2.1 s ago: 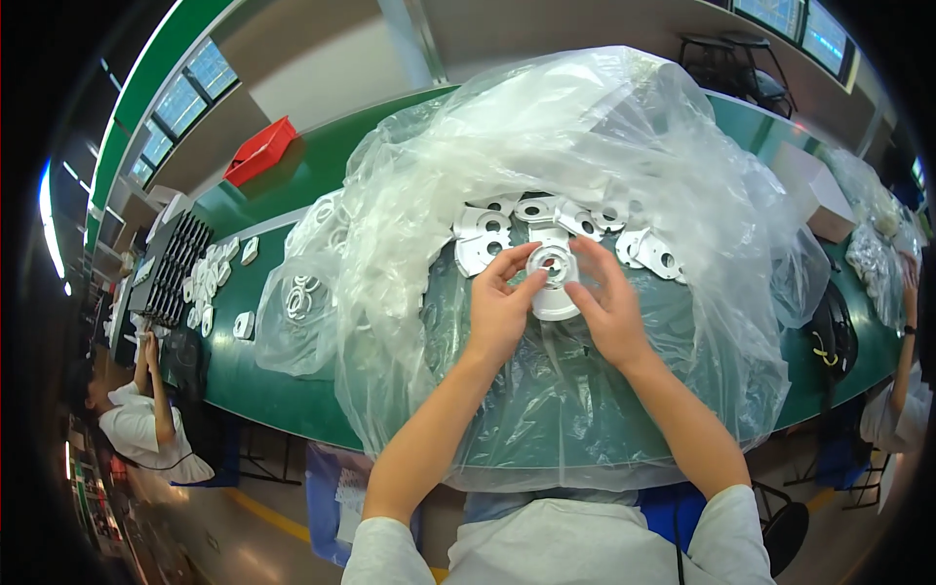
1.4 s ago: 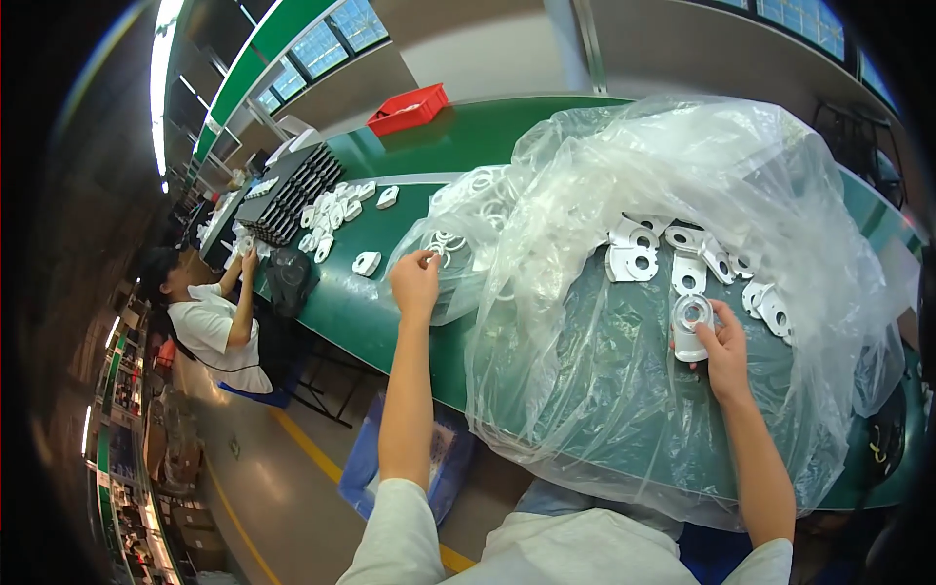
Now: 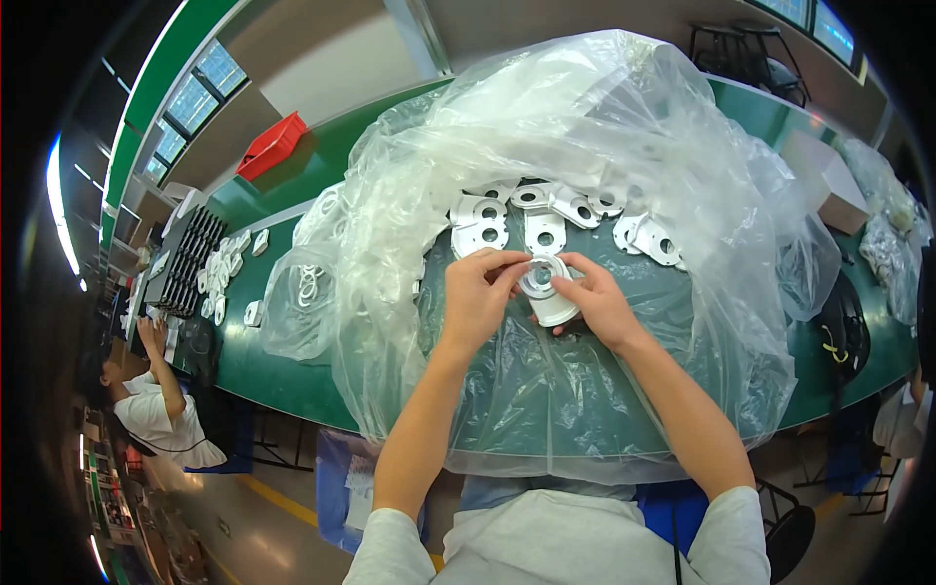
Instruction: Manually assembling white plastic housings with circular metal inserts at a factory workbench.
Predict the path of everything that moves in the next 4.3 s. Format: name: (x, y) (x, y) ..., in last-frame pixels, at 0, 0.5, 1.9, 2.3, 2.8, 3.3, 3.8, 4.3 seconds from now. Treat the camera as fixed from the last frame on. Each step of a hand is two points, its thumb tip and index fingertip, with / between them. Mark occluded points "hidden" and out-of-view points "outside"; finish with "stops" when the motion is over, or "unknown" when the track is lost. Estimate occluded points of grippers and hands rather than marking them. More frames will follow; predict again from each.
white plastic housing: (550, 294) (549, 292) (550, 294) (554, 296) (545, 309) (545, 313) (545, 322) (553, 327)
white plastic ring: (541, 275) (542, 276) (547, 277) (551, 281) (541, 288) (540, 297) (540, 310) (549, 320)
left hand: (525, 267)/(528, 259) (506, 265)/(509, 257) (522, 276)/(525, 272) (527, 283)/(529, 274) (530, 296)/(537, 279) (531, 297)/(536, 283) (526, 299)/(529, 286) (537, 310)/(536, 298)
right hand: (559, 273)/(543, 267) (551, 292)/(543, 264) (552, 294)/(543, 275) (556, 282)/(545, 279) (545, 293)/(540, 302) (547, 292)/(539, 307) (551, 288)/(543, 317) (551, 299)/(550, 323)

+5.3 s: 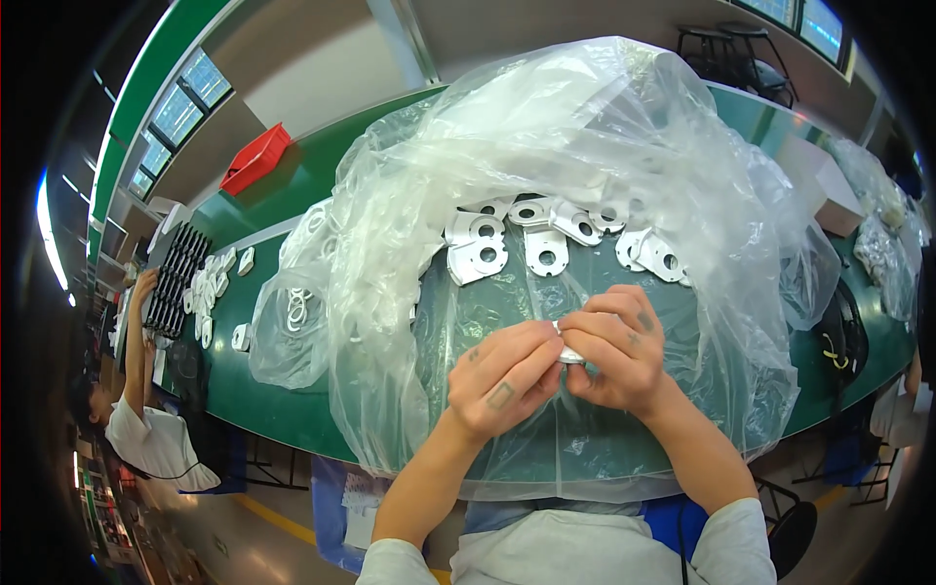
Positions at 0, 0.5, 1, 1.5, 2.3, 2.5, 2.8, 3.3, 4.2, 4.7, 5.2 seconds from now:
white plastic housing: (567, 350) (548, 338) (559, 319) (331, 372) (237, 311) stops
white plastic ring: (547, 329) (544, 322) (555, 302) (309, 373) hidden hidden hidden hidden hidden hidden hidden
white plastic housing: (477, 259) (477, 259) (477, 259) (477, 259) (477, 259) (483, 262) (488, 271) (544, 318) (546, 319) (553, 318) (554, 319)
circular metal insert: hidden hidden hidden hidden hidden hidden hidden (738, 256) (557, 311) (541, 310) (545, 305)
left hand: (552, 350)/(557, 339) (531, 309)/(531, 295) (536, 306)/(543, 295) (297, 377)/(301, 368) (460, 280)/(460, 254) (476, 282)/(475, 246) (479, 291)/(472, 242) (538, 318)/(536, 302) (544, 311)/(547, 269) (529, 298)/(537, 276) (528, 306)/(533, 289)
right hand: (568, 350)/(572, 336) (561, 314)/(545, 323) (563, 328)/(545, 298) (567, 330)/(546, 309) (763, 323)/(747, 328) (787, 279)/(780, 279) (761, 249)/(765, 252) (749, 256)/(750, 253) (553, 301)/(546, 295) stops

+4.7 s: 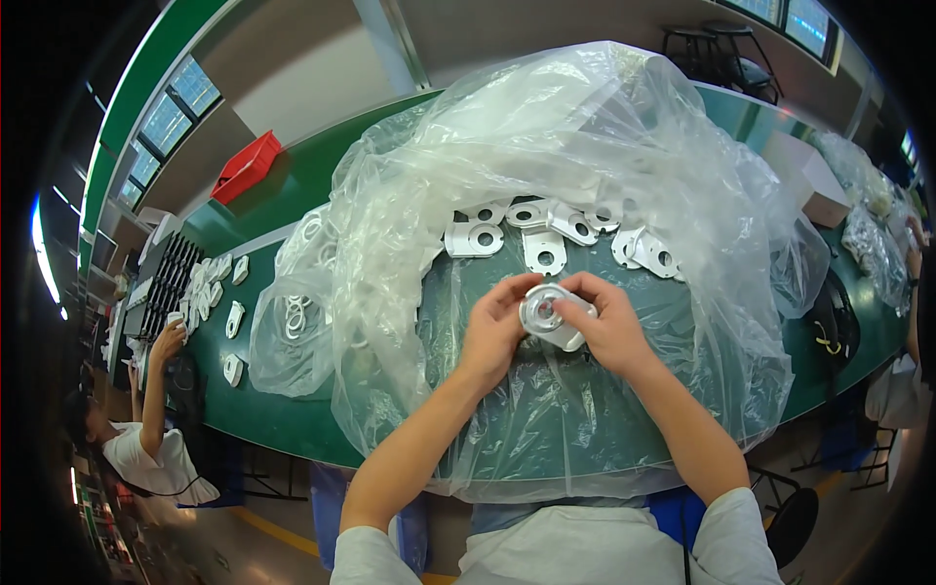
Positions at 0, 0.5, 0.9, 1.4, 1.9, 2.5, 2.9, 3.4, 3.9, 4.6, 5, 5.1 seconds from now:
white plastic housing: (557, 316) (558, 317) (559, 326) (560, 316) (557, 316) (557, 315) (555, 312) (554, 303) (560, 312) (524, 310) (537, 345) (530, 341)
circular metal insert: (544, 309) (547, 303) (554, 314) (554, 300) (541, 301) (539, 301) (542, 298) (551, 286) (558, 297) hidden hidden hidden
white plastic ring: hidden hidden hidden (291, 328) (534, 306) (539, 303) (541, 300) (551, 287) (558, 296) (509, 305) (515, 332) (508, 329)
left hand: (533, 297)/(539, 276) (531, 306)/(535, 288) (327, 312)/(327, 304) (297, 324)/(292, 320) (520, 339)/(544, 320) (528, 344)/(548, 318) (539, 349)/(547, 321) (526, 295)/(527, 277) (539, 303)/(541, 295) (505, 309)/(508, 297) (495, 307)/(497, 309) (493, 302)/(492, 307)
right hand: (556, 302)/(551, 300) (552, 304)/(549, 298) (563, 304)/(554, 311) (564, 302)/(548, 296) (565, 283)/(540, 299) (557, 293)/(536, 302) (554, 303)/(538, 302) (561, 296)/(546, 280) (559, 309)/(550, 294) (523, 308)/(518, 318) (525, 310)/(521, 327) (521, 307)/(516, 325)

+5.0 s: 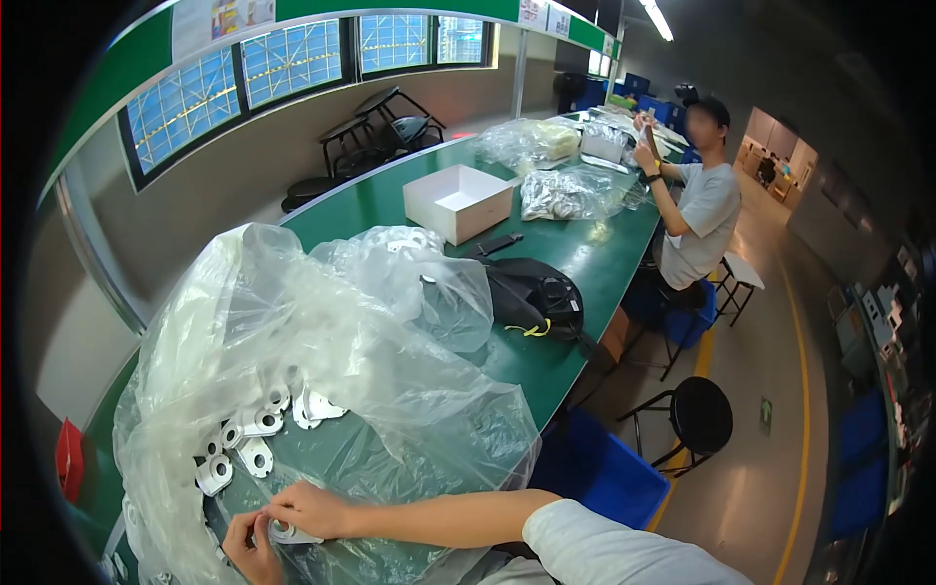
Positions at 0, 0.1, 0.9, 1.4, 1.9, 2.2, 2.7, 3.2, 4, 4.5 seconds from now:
white plastic housing: (292, 531) (288, 531) (277, 523) (270, 519) hidden hidden hidden hidden hidden hidden
white plastic ring: (281, 528) (276, 528) (263, 519) (254, 514) hidden hidden hidden hidden hidden hidden
white plastic housing: (256, 456) (256, 456) (256, 456) (256, 456) (256, 456) (256, 456) (256, 456) (256, 456) (273, 443) (266, 457)
right hand: (268, 512)/(282, 521) (266, 511)/(280, 522) (267, 530)/(256, 516) (279, 524)/(261, 499) (299, 501)/(296, 515) (296, 509)/(295, 520) (295, 525)/(299, 529) (404, 374)/(406, 380) (402, 321)/(403, 303) (424, 324)/(431, 313)

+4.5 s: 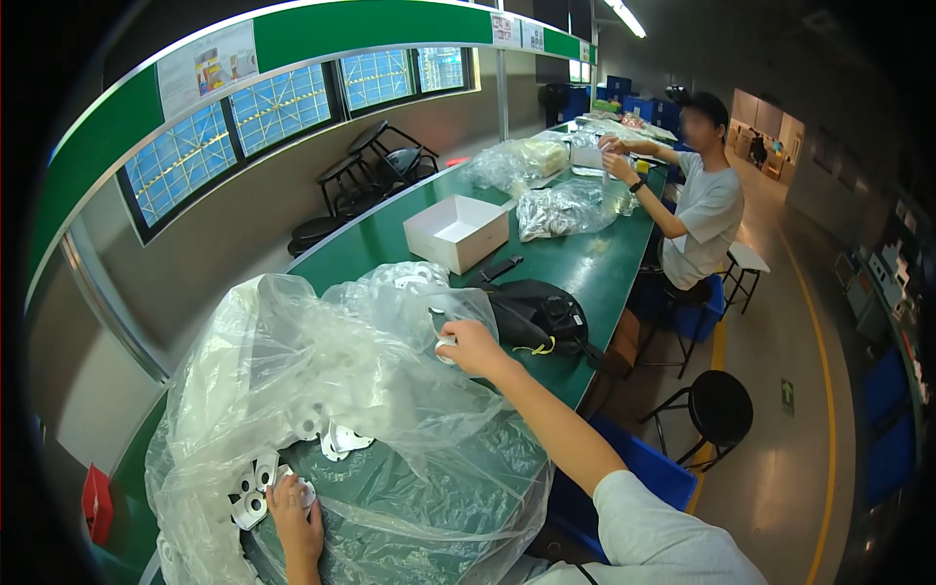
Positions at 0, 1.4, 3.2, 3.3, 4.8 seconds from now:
white plastic housing: (300, 490) (347, 521) (326, 515) stops
circular metal insert: (445, 348) (334, 506) (312, 506) stops
left hand: (314, 506)/(303, 486) (324, 510)/(318, 499) unknown
right hand: (440, 352)/(445, 341) (332, 505)/(328, 494) (315, 502)/(308, 509) stops

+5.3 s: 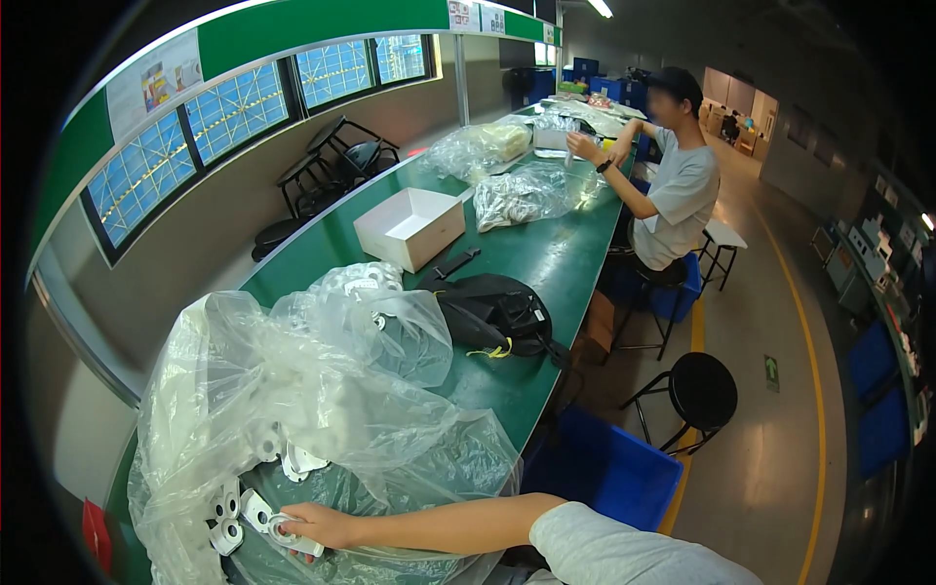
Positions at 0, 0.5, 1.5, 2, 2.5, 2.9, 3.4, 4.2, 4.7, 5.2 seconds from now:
white plastic housing: (297, 537) (294, 538) (293, 535) (284, 538) (306, 519) (305, 524) (295, 527) stops
white plastic ring: hidden hidden hidden outside (277, 522) (288, 519) stops
right hand: (281, 527)/(282, 533) (278, 529)/(276, 534) (276, 524)/(274, 528) (278, 520)/(278, 523) (290, 486)/(285, 515) (290, 498)/(286, 515) (292, 529)/(269, 503) (284, 516)/(271, 502) (287, 520)/(275, 509) (281, 511)/(280, 515)

